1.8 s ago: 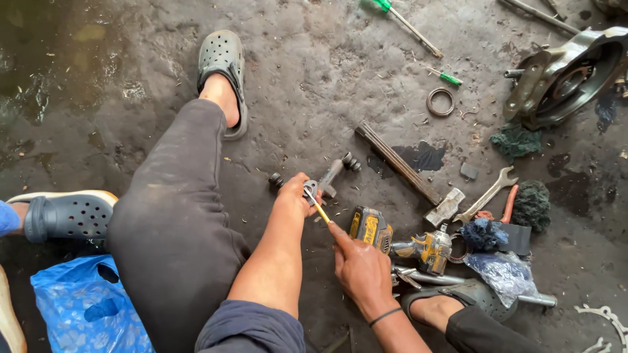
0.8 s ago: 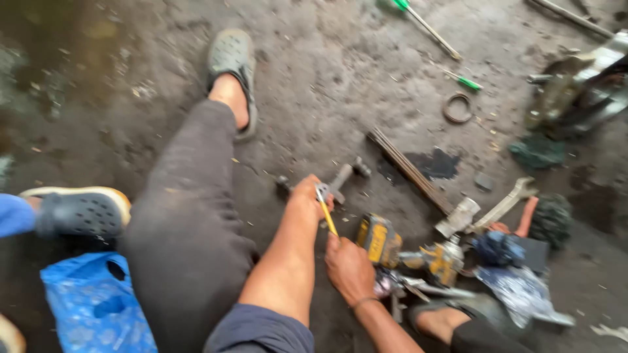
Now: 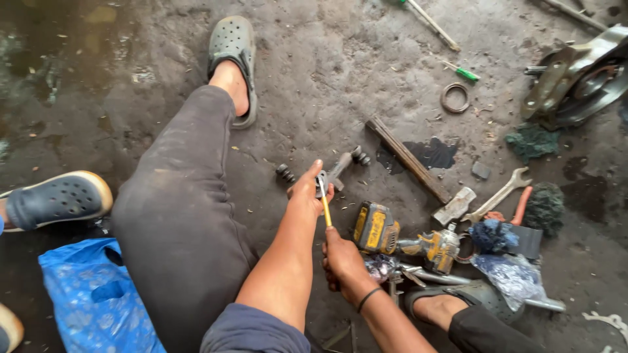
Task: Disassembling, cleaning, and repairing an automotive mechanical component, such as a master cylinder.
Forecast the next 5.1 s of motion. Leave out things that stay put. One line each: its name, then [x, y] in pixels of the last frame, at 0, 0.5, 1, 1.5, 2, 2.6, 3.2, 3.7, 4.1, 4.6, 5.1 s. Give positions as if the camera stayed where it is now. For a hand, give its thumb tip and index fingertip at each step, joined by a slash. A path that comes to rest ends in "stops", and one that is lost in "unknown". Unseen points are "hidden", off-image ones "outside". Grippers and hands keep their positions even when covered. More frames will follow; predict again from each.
yellow-shaft screwdriver with green handle: [329, 222] [332, 218] [332, 224] [368, 190] [336, 170] [368, 165] [404, 175] [382, 179] [398, 187] [396, 186] [402, 153]
grey metal master cylinder: [321, 184] [319, 188] [320, 189] [319, 191] [317, 189] [316, 188] [314, 196] [316, 157] [319, 156] [320, 170] [330, 187]
left hand: [319, 161]/[317, 175] [324, 171]/[319, 175] [324, 169]/[319, 177] [324, 171]/[322, 177] [310, 165]/[323, 179] [308, 170]/[321, 180] [308, 184]/[317, 187] [326, 153]/[329, 156] [331, 164]/[321, 147] [328, 168]/[312, 160] [339, 187]/[335, 179]
right hand: [333, 227]/[327, 253] [334, 226]/[332, 250] [338, 228]/[333, 256] [349, 200]/[354, 215] [324, 190]/[328, 183] [358, 185]/[361, 180] [387, 179]/[387, 184] [368, 187]/[368, 189] [393, 198]/[402, 190] [393, 201]/[402, 189] [419, 141]/[421, 139]

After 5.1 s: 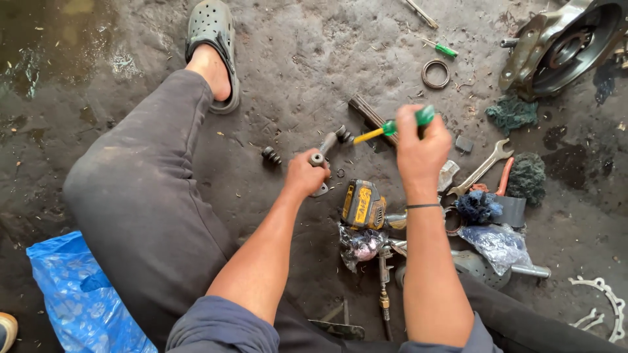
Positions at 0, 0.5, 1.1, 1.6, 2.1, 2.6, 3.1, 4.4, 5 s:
yellow-shaft screwdriver with green handle: [383, 130] [370, 131] [350, 130] [371, 144] [376, 138] [367, 139] [371, 138] [384, 126] [366, 139]
grey metal master cylinder: [317, 171] [323, 167] [329, 168] [335, 179] [337, 173] [337, 177] [335, 178] [338, 171] [333, 179]
left hand: [326, 171]/[322, 163] [327, 172]/[331, 169] [338, 172]/[337, 170] [342, 174]/[344, 174] [344, 177]/[345, 177] [348, 180]/[347, 175] [345, 180]/[346, 176] [348, 179]/[343, 177] [344, 177]/[348, 171]
right hand: [398, 116]/[401, 115] [390, 97]/[392, 105] [352, 104]/[361, 108] [413, 90]/[392, 115] [443, 72]/[404, 128] [423, 74]/[392, 124] [441, 71]/[402, 122] [452, 59]/[404, 116] [437, 69]/[394, 121]

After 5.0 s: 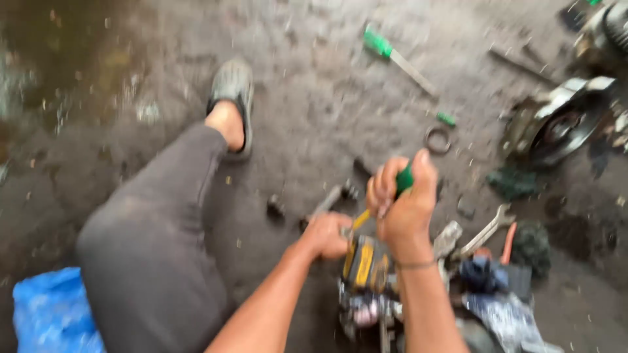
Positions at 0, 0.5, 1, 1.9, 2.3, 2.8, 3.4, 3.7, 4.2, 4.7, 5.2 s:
yellow-shaft screwdriver with green handle: [377, 205] [371, 200] [383, 158] [366, 207] [365, 205] [362, 206] [364, 205] [366, 206] [365, 199] [448, 201] [420, 204]
grey metal master cylinder: [342, 235] [344, 218] [345, 221] [346, 227] [340, 223] [345, 223] [344, 220] [343, 220] [346, 223] [320, 204] [321, 204]
left hand: [353, 234]/[357, 229] [355, 231]/[355, 218] [305, 181]/[302, 169] [355, 231]/[355, 227] [347, 226]/[349, 224] [351, 226]/[351, 226] [350, 224]/[352, 222] [349, 223]/[348, 223] [356, 227]/[355, 218] [312, 182]/[317, 184] [315, 176]/[330, 185]
right hand: [441, 150]/[403, 190] [429, 145]/[394, 187] [389, 136]/[378, 164] [401, 164]/[374, 197] [413, 157]/[385, 194] [398, 167]/[370, 200] [396, 162]/[384, 178] [397, 163]/[386, 184] [378, 171]/[366, 193] [474, 166]/[488, 159] [415, 174]/[417, 175]

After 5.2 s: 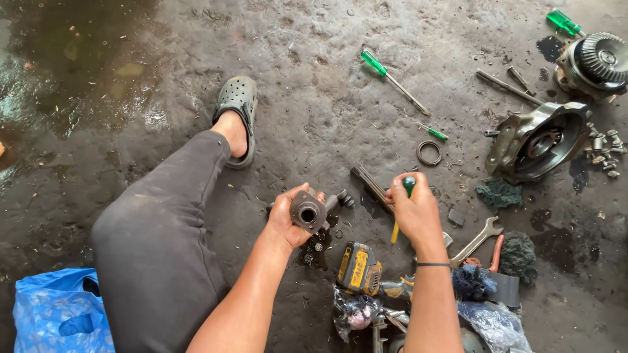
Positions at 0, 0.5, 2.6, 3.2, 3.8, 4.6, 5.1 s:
yellow-shaft screwdriver with green handle: [401, 208] [392, 213] hidden hidden hidden [343, 214] [343, 214]
grey metal master cylinder: [308, 211] [306, 209] [292, 130] [246, 85] [240, 138] [266, 168] [251, 162]
left hand: [303, 184]/[316, 193] [300, 178]/[313, 184] [287, 109]/[286, 109] [266, 61]/[263, 69] [230, 76]/[233, 99] [281, 168]/[263, 164] [270, 182]/[257, 177]
right hand: [396, 180]/[398, 182] [379, 211]/[392, 200] [330, 149]/[330, 159] unknown

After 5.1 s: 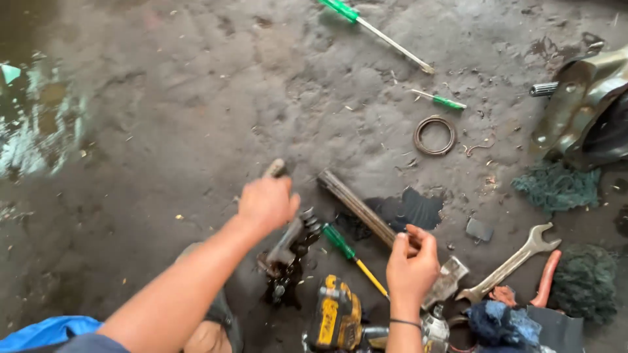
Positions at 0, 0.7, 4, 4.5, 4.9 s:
yellow-shaft screwdriver with green handle: [357, 261] [375, 273] hidden outside outside
grey metal master cylinder: [272, 176] [241, 245] stops
grey metal master cylinder: [285, 244] [282, 271] [47, 329] outside [275, 349]
left hand: [293, 200]/[279, 194] [313, 204]/[309, 218] [233, 158]/[244, 164] [343, 213]/[346, 219] [349, 219]/[355, 222]
right hand: [401, 237]/[408, 232] [362, 254]/[368, 249] unknown

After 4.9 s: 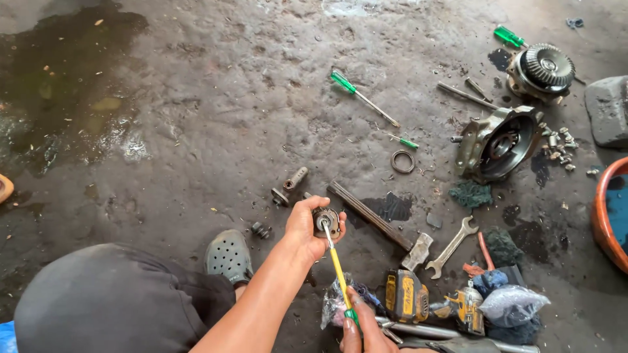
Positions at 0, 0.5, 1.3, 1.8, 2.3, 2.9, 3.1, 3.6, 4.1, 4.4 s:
yellow-shaft screwdriver with green handle: [346, 296] [335, 286] [335, 287] [332, 273] [330, 261] [331, 257] [330, 256] [341, 269] [338, 261] [339, 264]
grey metal master cylinder: [327, 222] [327, 218] [325, 220] [300, 216] [319, 210] [326, 210] [326, 207] [327, 210] stops
left hand: [327, 200]/[328, 206] [332, 196]/[324, 201] [332, 199]/[323, 205] [319, 203]/[306, 203] [333, 207]/[321, 203] [327, 187]/[320, 196] [328, 191]/[321, 198] [321, 184]/[324, 200] [330, 191]/[327, 201] [331, 195]/[328, 204]
right hand: [352, 320]/[356, 289] [334, 312]/[343, 277] [338, 314]/[344, 279] unknown

